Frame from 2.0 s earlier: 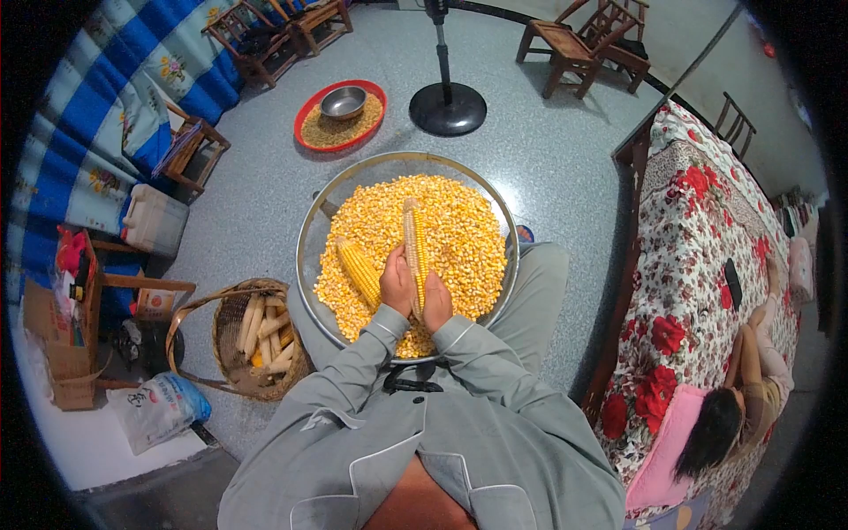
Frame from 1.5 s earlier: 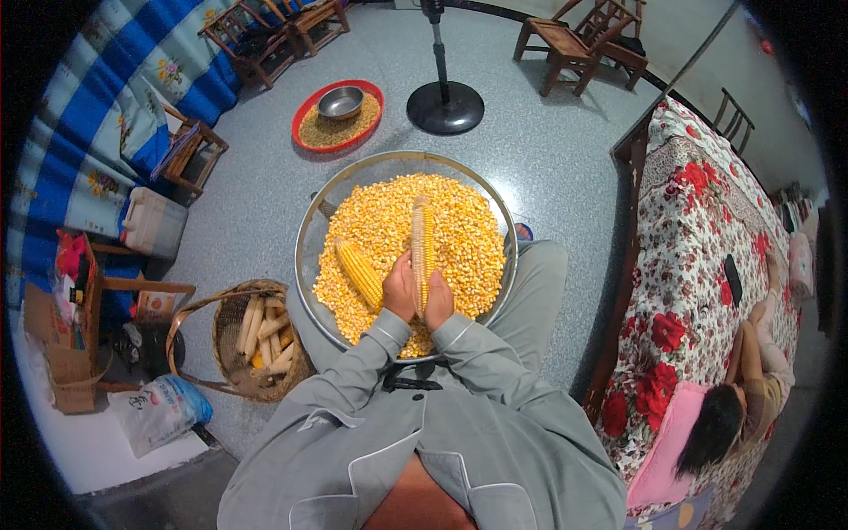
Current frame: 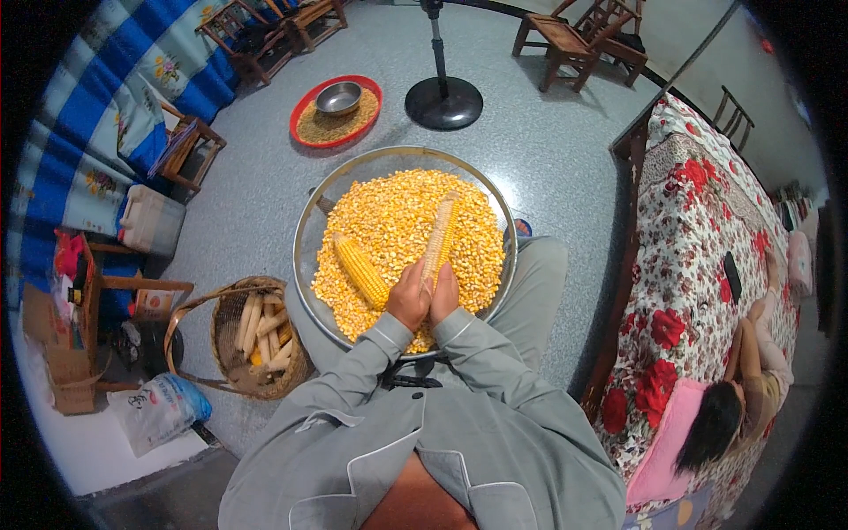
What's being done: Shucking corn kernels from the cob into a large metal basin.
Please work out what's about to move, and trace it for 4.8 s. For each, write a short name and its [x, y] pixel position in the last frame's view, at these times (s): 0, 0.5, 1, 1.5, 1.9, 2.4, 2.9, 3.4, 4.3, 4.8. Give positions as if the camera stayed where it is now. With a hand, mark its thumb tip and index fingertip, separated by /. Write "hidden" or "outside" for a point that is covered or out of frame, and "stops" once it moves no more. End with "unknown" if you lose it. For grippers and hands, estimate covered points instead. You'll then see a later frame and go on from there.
left hand: [430, 280]/[421, 257] [417, 272]/[420, 260] [421, 277]/[417, 260] [429, 295]/[420, 283] [425, 293]/[418, 278] [428, 292]/[422, 279] [427, 298]/[425, 286] [431, 292]/[426, 280] [401, 273]/[418, 275] [415, 293]/[419, 295]
right hand: [448, 265]/[428, 263] [450, 263]/[425, 264] [451, 263]/[428, 263] [450, 264]/[423, 266] [443, 265]/[422, 273] [449, 264]/[424, 271] [456, 262]/[423, 275] [447, 265]/[427, 269] [428, 268]/[424, 259] [459, 231]/[448, 218]

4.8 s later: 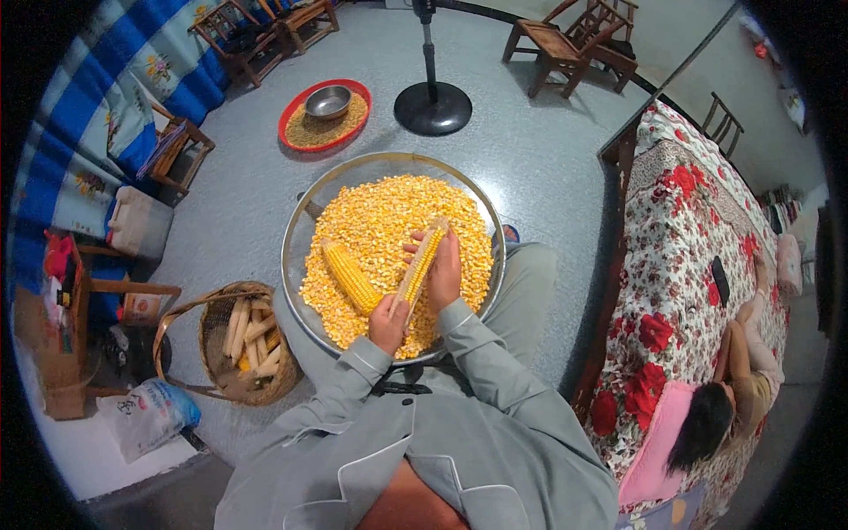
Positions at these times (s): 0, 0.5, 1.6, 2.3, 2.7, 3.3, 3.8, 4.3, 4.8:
pale, mostly shelled corn cob: [419, 268] [416, 268] [414, 268] [411, 271] [409, 270] [406, 273] [406, 272] [404, 271] [400, 269]
left hand: [404, 299]/[408, 301] [410, 304]/[410, 306] [406, 301]/[408, 306] [399, 300]/[408, 301] [397, 297]/[409, 298] [390, 295]/[402, 289] [394, 294]/[403, 288] [389, 293]/[400, 284] [383, 291]/[399, 286]
right hand: [449, 238]/[437, 224] [445, 233]/[424, 231] [433, 233]/[418, 231] [432, 245]/[417, 239] [419, 255]/[414, 244] [411, 268]/[410, 253] [411, 264]/[403, 261] [401, 278]/[404, 260] [393, 287]/[408, 261]

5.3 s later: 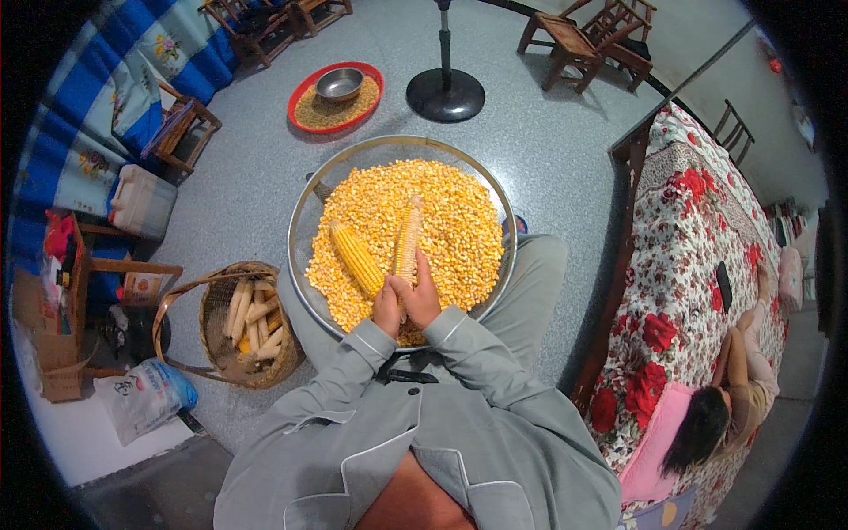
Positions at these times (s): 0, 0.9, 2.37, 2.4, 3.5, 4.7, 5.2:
left hand: [385, 276]/[405, 274] [388, 278]/[408, 278] [398, 259]/[418, 257] [397, 259]/[417, 256] [397, 261]/[413, 258] [399, 261]/[416, 258] [386, 258]/[403, 258]
right hand: [400, 274]/[418, 246] [405, 284]/[416, 251] [415, 276]/[420, 248] [415, 276]/[418, 250] [418, 278]/[422, 255] [411, 280]/[419, 252] [411, 284]/[413, 257]

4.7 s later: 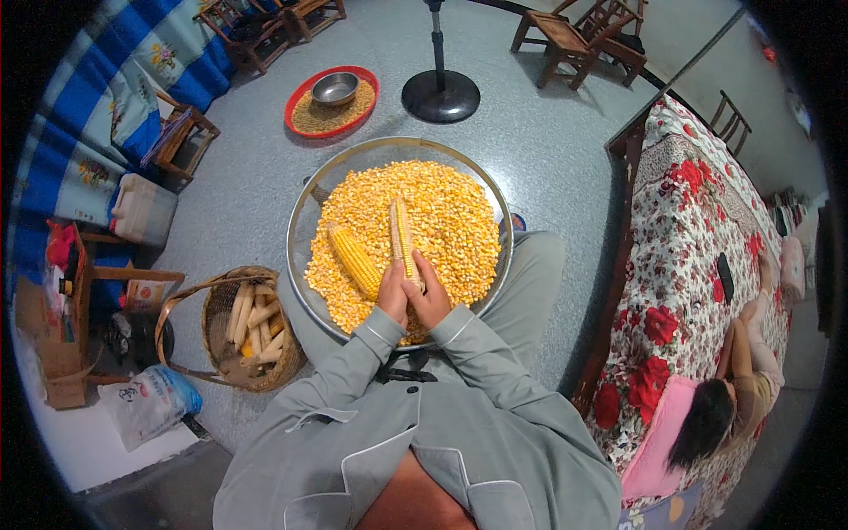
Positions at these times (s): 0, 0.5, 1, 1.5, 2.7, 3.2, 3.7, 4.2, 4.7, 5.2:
pale, mostly shelled corn cob: [403, 250] [398, 246] [407, 249] [413, 251] [420, 253] [427, 258] [433, 264] [436, 269] [433, 271] [439, 276]
left hand: [395, 261]/[413, 259] [382, 259]/[400, 258] [399, 270]/[407, 273] [403, 271]/[410, 274] [411, 275]/[415, 273] [409, 277]/[419, 274] [423, 289]/[421, 284] [426, 297]/[420, 289] [413, 292]/[421, 293] [427, 303]/[426, 295]
right hand: [407, 280]/[415, 252] [408, 284]/[409, 257] [409, 277]/[420, 252] [417, 271]/[414, 256] [433, 263]/[417, 269] [439, 259]/[422, 267] [442, 254]/[428, 258] [448, 242]/[435, 248] [458, 244]/[444, 246] [459, 234]/[449, 234]

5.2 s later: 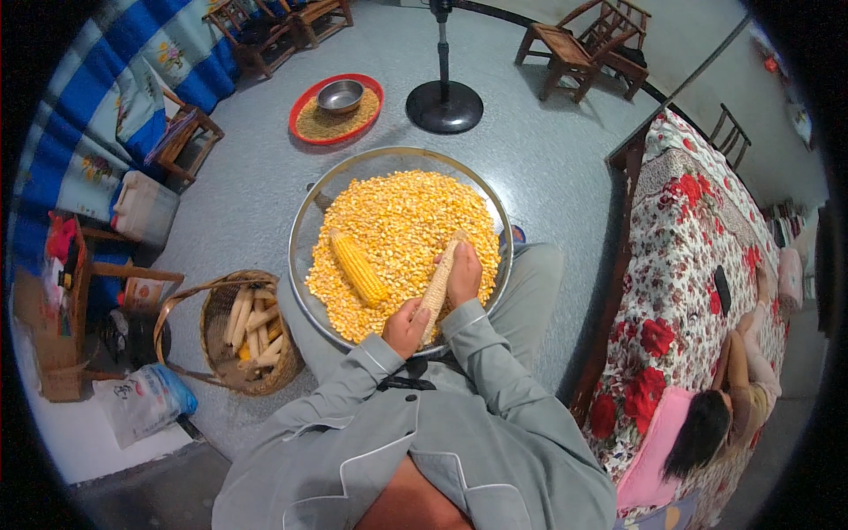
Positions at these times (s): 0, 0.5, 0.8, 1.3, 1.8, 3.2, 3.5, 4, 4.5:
pale, mostly shelled corn cob: [439, 285] [434, 285] [431, 282] [422, 279] [437, 275] [425, 282] [415, 282] [407, 285] [342, 267]
left hand: [427, 311]/[426, 303] [416, 308]/[424, 306] [414, 306]/[418, 304] [392, 292]/[426, 300] [390, 286]/[420, 285] [391, 292]/[410, 307] [378, 301]/[398, 316] [374, 303]/[395, 318] [323, 302]/[348, 307]
right hand: [460, 244]/[449, 244] [463, 239]/[449, 242] [464, 231]/[447, 231] [456, 236]/[450, 224] [475, 233]/[472, 225] [455, 231]/[445, 222] [473, 222]/[459, 216] [447, 235]/[441, 220] [421, 267]/[424, 240]

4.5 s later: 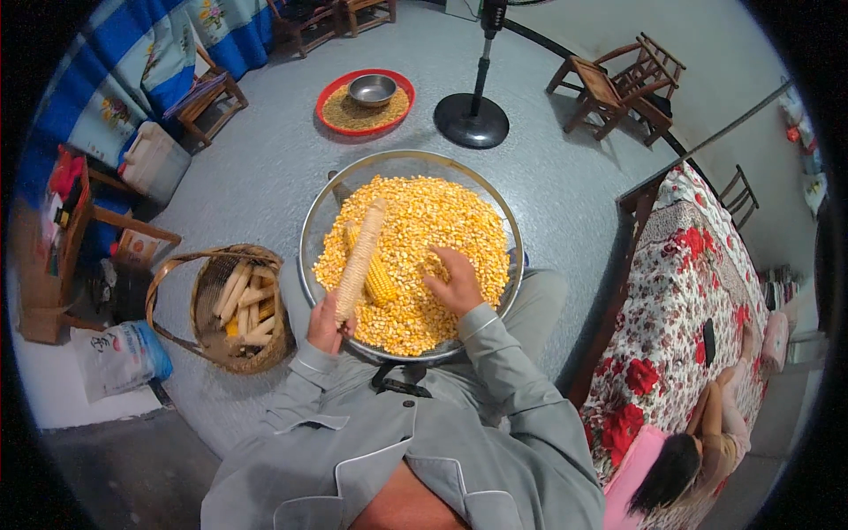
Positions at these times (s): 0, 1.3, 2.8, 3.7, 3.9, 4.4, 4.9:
pale, mostly shelled corn cob: [358, 261] [341, 260] [279, 295] [240, 331] hidden hidden hidden
full yellow corn cob: [375, 272] [375, 272] [436, 244] [430, 243] [404, 236] [455, 245] [447, 251]
left hand: [330, 292]/[353, 301] [349, 300]/[350, 293] [290, 327]/[306, 328] [433, 278]/[436, 273] [415, 256]/[419, 255] [414, 261]/[435, 256] [426, 278]/[430, 267]
right hand: [432, 274]/[438, 249] [372, 244]/[388, 212] [452, 284]/[466, 255] [442, 278]/[455, 259] [423, 283]/[433, 263] [466, 230]/[442, 235] [458, 238]/[439, 243]

